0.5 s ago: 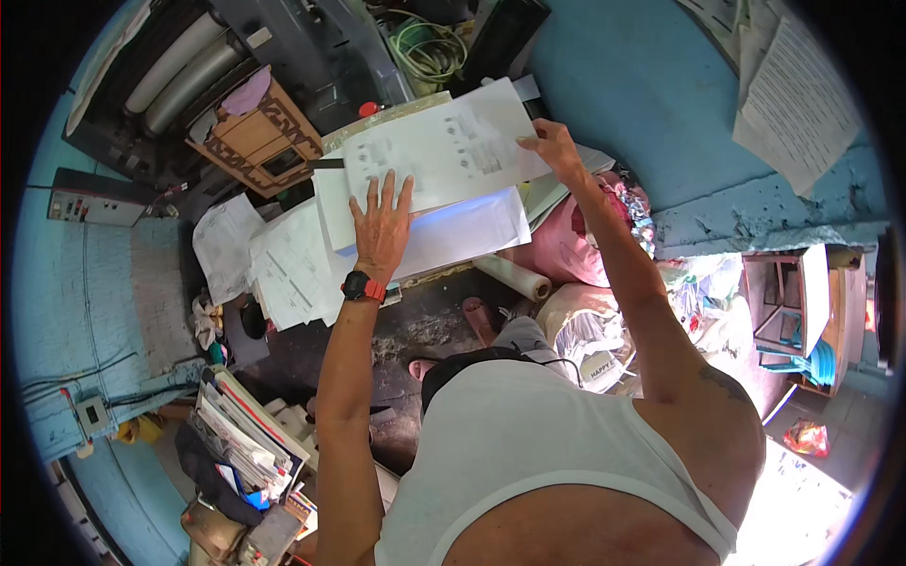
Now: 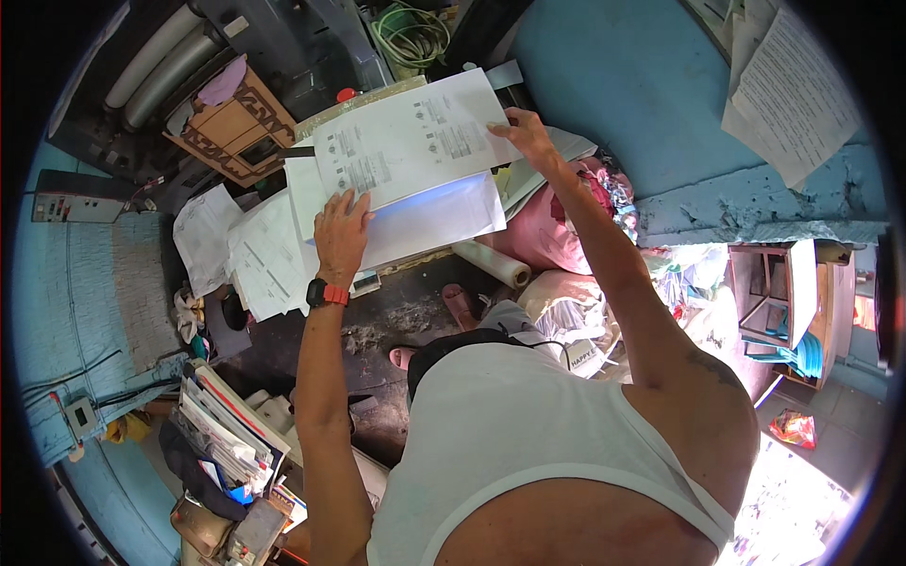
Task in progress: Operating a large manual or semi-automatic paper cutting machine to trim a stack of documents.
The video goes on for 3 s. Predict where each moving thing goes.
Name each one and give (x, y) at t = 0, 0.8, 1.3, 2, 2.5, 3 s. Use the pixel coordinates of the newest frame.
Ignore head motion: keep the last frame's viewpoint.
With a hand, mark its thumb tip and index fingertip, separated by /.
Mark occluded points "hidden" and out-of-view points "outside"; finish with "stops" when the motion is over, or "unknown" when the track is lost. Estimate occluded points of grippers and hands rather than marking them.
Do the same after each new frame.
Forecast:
printed white paper sheet: (413, 141) (414, 141) (411, 143) (394, 146) (373, 157) (373, 157)
long metal ruler: (300, 151) (304, 151) (549, 155) (421, 121) (388, 164) hidden
left hand: (372, 214)/(367, 193) (370, 213)/(366, 197) (371, 213)/(367, 197) (371, 214)/(366, 196) (373, 295)/(352, 269) (446, 508)/(426, 509)
right hand: (492, 127)/(495, 123) (502, 170)/(497, 162) (600, 170)/(595, 163) (525, 185)/(523, 174) (699, 459)/(625, 319) unknown

